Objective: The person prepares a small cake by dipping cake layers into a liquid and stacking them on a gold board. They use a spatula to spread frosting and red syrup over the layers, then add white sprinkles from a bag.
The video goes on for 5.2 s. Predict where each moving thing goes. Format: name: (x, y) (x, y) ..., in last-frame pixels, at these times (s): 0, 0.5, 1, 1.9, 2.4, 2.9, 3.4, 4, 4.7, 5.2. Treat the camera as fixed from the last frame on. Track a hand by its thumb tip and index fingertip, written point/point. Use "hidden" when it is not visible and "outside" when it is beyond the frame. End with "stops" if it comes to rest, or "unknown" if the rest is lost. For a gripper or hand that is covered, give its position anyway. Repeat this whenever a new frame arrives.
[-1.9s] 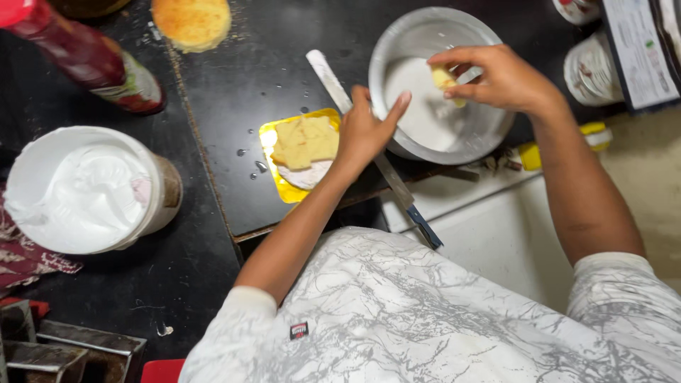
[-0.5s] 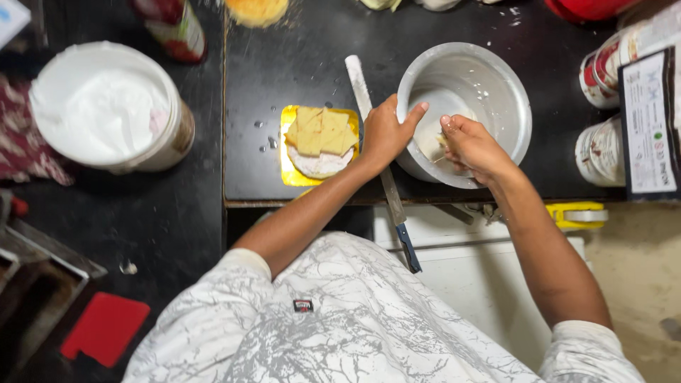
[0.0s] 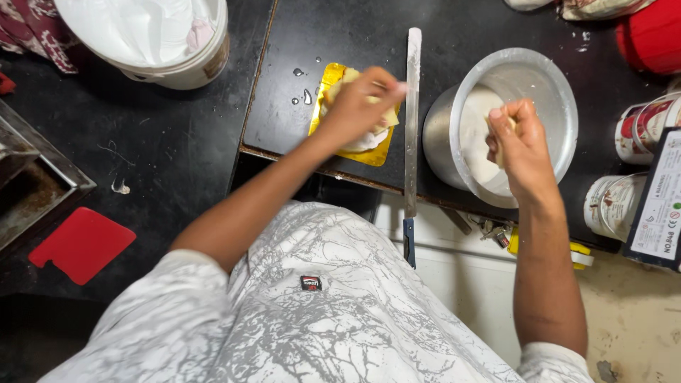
sponge cake slice: (500, 138) (328, 130) (337, 138) (347, 134) stops
left hand: (404, 89)/(397, 92) (324, 152)/(317, 117) (324, 148)/(321, 102) (358, 112)/(344, 45) (360, 132)/(358, 74) (365, 122)/(357, 74) (349, 93)/(343, 60) (368, 95)/(380, 64) outside outside
right hand: (493, 113)/(495, 124) (345, 153)/(326, 133) (353, 151)/(369, 115) (334, 148)/(381, 73) (384, 137)/(413, 96) (369, 114)/(393, 83) (375, 135)/(382, 100) (377, 130)/(395, 102) (384, 139)/(392, 119) (395, 130)/(397, 104)

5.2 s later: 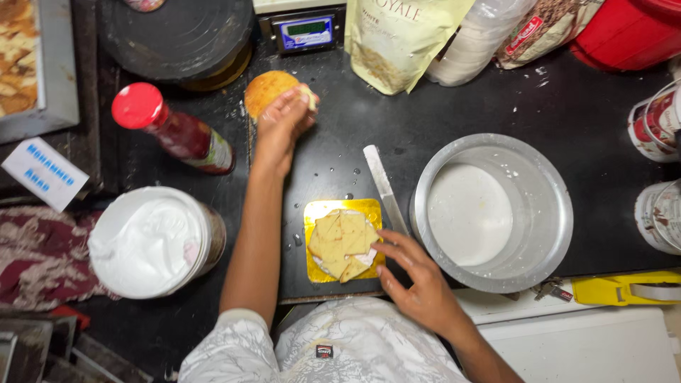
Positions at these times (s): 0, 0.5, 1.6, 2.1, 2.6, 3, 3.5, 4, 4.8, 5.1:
thin cake scrap: (309, 99) (197, 165) hidden hidden hidden hidden hidden hidden hidden hidden
left hand: (304, 100)/(304, 90) (228, 159)/(217, 137) unknown
right hand: (380, 271)/(374, 247) (366, 256)/(361, 232) (341, 235)/(336, 215) (177, 223)/(167, 203) (328, 236)/(323, 224) (351, 245)/(345, 220) (153, 192)/(127, 159) outside outside outside

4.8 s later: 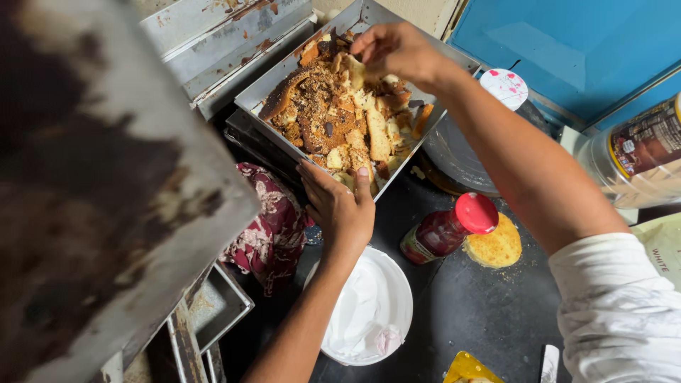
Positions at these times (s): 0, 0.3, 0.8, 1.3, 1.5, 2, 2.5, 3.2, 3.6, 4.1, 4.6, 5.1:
small crusted sponge cake piece: hidden (377, 88) (520, 155) outside outside outside outside outside outside outside outside outside
left hand: (365, 170)/(301, 161) (367, 175)/(303, 163) (392, 196)/(311, 177) outside outside outside outside outside outside outside outside outside
right hand: (366, 75)/(358, 56) (374, 95)/(367, 70) (524, 176)/(532, 148) outside outside outside outside outside outside outside outside outside

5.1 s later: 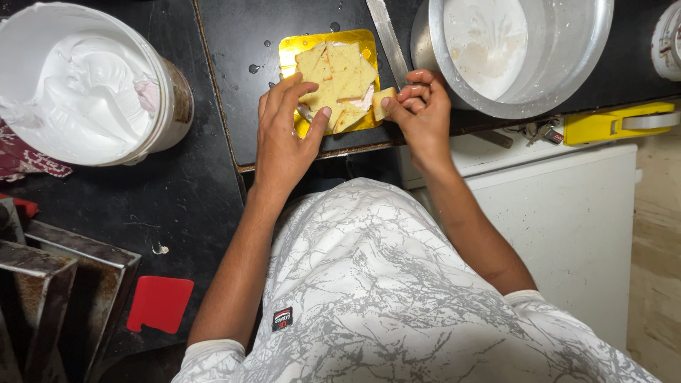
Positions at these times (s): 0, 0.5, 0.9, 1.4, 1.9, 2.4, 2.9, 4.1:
long blue-handled spatula knife: (392, 48) (392, 48) (392, 48) (392, 48) (392, 48) (394, 88) (377, 47) (372, 108)
white frosting bucket: (94, 85) (94, 85) (94, 85) (94, 85) (94, 85) (94, 85) (94, 85) (64, 28)
small crusted sponge cake piece: (383, 103) (368, 104) (357, 99) (352, 106) (352, 106) (352, 106) hidden hidden
left hand: (326, 113)/(314, 88) (327, 116)/(312, 89) (324, 117)/(309, 89) (327, 132)/(286, 76) (334, 154)/(281, 83) (333, 137)/(258, 59) outside (121, 105)/(34, 117)
right hand: (386, 101)/(406, 77) (372, 112)/(376, 102) (364, 108)/(362, 95) (364, 103)/(362, 73) (369, 125)/(376, 78) (403, 139)/(421, 97) (404, 139)/(414, 108) (372, 141)/(343, 101)

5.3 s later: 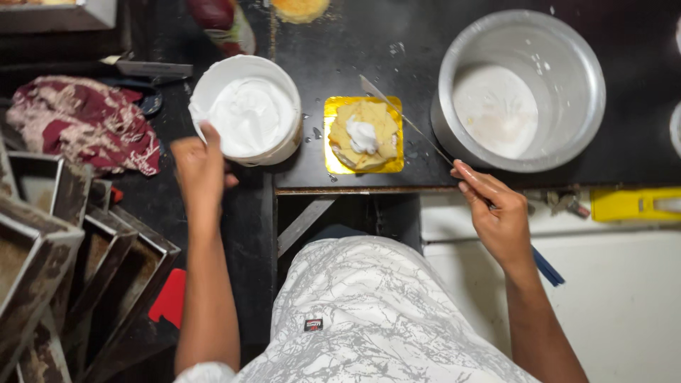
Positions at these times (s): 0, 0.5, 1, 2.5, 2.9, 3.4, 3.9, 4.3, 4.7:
long blue-handled spatula knife: (447, 160) (440, 158) (432, 158) (452, 194) (454, 199) (457, 201) (454, 207) (454, 206) (448, 207)
white frosting bucket: (247, 111) (315, 140) (295, 137) (223, 138) stops
left hand: (211, 121)/(214, 149) (301, 118)/(277, 111) (288, 117)/(261, 99) (244, 146)/(220, 146) (344, 178)/(332, 157) (346, 184)/(335, 164) (347, 186)/(336, 165) (358, 192)/(341, 163) (375, 185)/(328, 141)
right hand: (462, 187)/(459, 163) (468, 178)/(433, 159) (438, 168)/(407, 158) (446, 205)/(443, 187) (452, 208)/(449, 193) (450, 213)/(448, 200) (453, 217)/(450, 199) (451, 213)/(448, 197) (439, 215)/(436, 196)

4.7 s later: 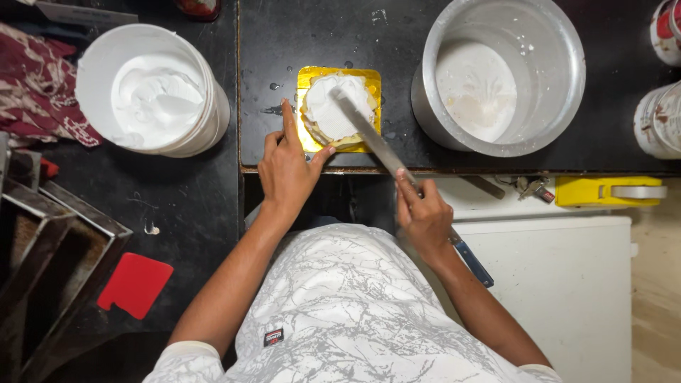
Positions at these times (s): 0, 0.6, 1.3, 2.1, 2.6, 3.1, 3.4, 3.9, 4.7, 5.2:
long blue-handled spatula knife: (408, 181) (396, 188) (395, 163) (424, 118) (420, 40) (479, 70) (471, 74) (459, 64) (396, 40) (421, 46)
red syrup bottle: (199, 9) (199, 9) (199, 9) outside (277, 17) (221, 28) (230, 23) (229, 15) (246, 24) (251, 24)
red bottle cap: hidden hidden hidden outside (390, 57) (449, 64) (445, 64) (431, 62) (372, 60) (371, 33)
left hand: (334, 154)/(283, 101) (327, 150)/(276, 99) outside outside (251, 32)/outside (197, 38)/outside (202, 13)/outside (221, 45)/outside (253, 69)/outside (275, 64)/outside
right hand: (398, 189)/(397, 169) (396, 195)/(397, 179) (389, 171)/(387, 151) (426, 155)/(422, 132) (381, 73)/(387, 36) (433, 81)/(453, 34) (430, 82)/(448, 35) (418, 82)/(440, 32) (357, 76)/(375, 24) (364, 64)/(382, 13)

